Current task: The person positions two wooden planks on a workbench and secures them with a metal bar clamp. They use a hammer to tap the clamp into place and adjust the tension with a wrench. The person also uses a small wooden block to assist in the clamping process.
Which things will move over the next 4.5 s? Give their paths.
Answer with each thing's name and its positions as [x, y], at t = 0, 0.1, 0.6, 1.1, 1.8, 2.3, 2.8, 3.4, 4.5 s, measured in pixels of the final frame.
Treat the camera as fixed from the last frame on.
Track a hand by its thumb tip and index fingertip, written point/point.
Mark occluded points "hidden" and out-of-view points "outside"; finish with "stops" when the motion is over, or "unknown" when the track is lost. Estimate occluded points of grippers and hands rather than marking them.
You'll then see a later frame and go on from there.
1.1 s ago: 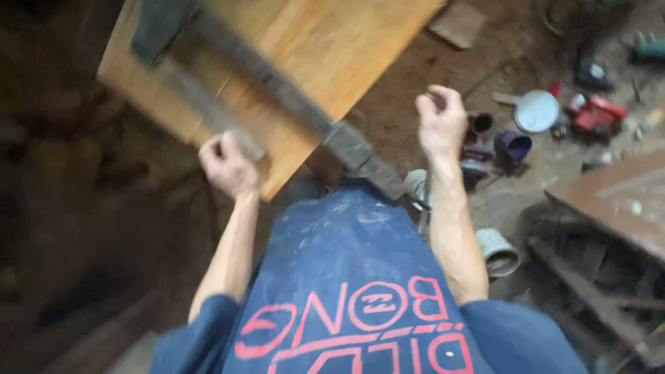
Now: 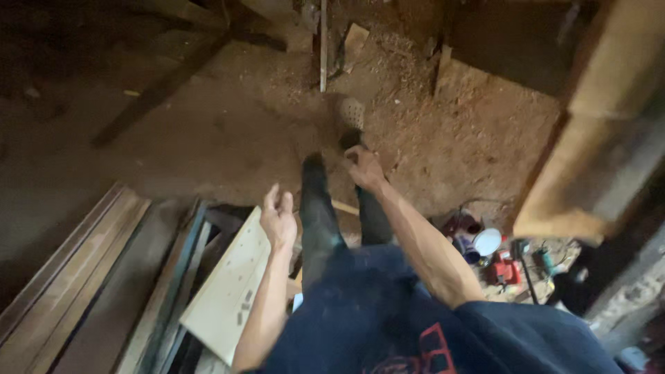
short scrap wood stick: hidden hidden [394, 45] [394, 45] [394, 45] [350, 68] [357, 58] stops
left hand: [287, 194]/[279, 186] [299, 182]/[290, 177] [332, 112]/[329, 115] [276, 141]/[278, 148] [320, 107]/[320, 107] [307, 122]/[303, 122] [328, 103]/[330, 113] [309, 117]/[304, 122] [324, 117]/[326, 125]
right hand: [348, 159]/[350, 154] [351, 139]/[353, 136] [377, 60]/[381, 55] [377, 13]/[383, 15] [386, 69]/[392, 62] [352, 86]/[352, 81] [389, 108]/[394, 105] [361, 90]/[360, 90] [391, 104]/[394, 103]

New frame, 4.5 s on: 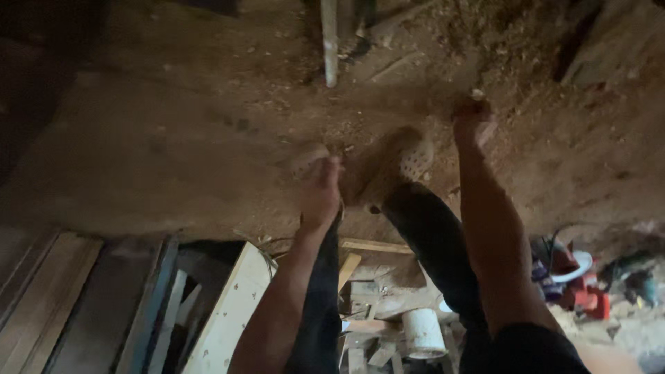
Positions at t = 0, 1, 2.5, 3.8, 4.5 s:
left hand: [332, 162]/[337, 165] [264, 219]/[267, 211] unknown
right hand: [464, 97]/[468, 93] [305, 56]/[311, 40] outside outside outside

